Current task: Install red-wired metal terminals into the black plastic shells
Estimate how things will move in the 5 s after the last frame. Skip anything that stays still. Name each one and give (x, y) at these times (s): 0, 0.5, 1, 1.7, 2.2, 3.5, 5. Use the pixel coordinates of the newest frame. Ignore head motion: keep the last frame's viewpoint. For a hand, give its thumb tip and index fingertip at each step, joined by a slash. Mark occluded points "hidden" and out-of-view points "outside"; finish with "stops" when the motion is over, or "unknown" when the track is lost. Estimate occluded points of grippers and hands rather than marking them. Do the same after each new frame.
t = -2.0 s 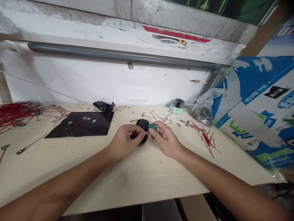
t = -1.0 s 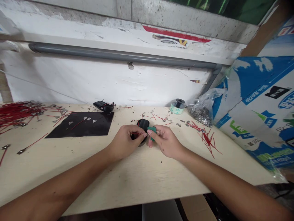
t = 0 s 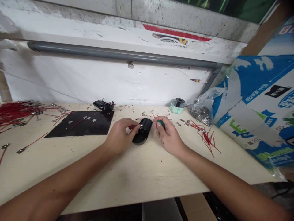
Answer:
black plastic shell: (142, 131) (145, 133) (145, 136) (144, 137) (144, 137) (142, 132) (142, 136)
small green flat piece: (161, 125) (159, 129) (157, 130) (157, 131) (156, 131) (154, 126) (151, 138)
red-wired metal terminal: (141, 128) (144, 129) (144, 131) hidden hidden (143, 128) (147, 131)
left hand: (140, 126)/(140, 129) (142, 129)/(143, 132) (142, 131)/(144, 133) (141, 132)/(144, 135) (143, 132)/(147, 132) (145, 125)/(145, 123) (149, 130)/(150, 126)
right hand: (157, 122)/(154, 122) (150, 127)/(151, 133) (149, 127)/(150, 133) (148, 127)/(149, 133) (147, 128)/(150, 134) (152, 123)/(153, 121) (146, 131)/(152, 133)

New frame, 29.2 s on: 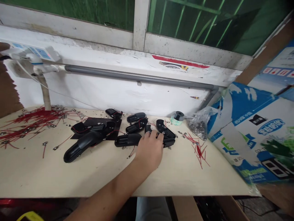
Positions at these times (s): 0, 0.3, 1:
black plastic shell: (164, 142) (164, 149) (146, 151)
left hand: (162, 145)/(161, 141) (155, 142)/(156, 146) (149, 141)/(150, 142)

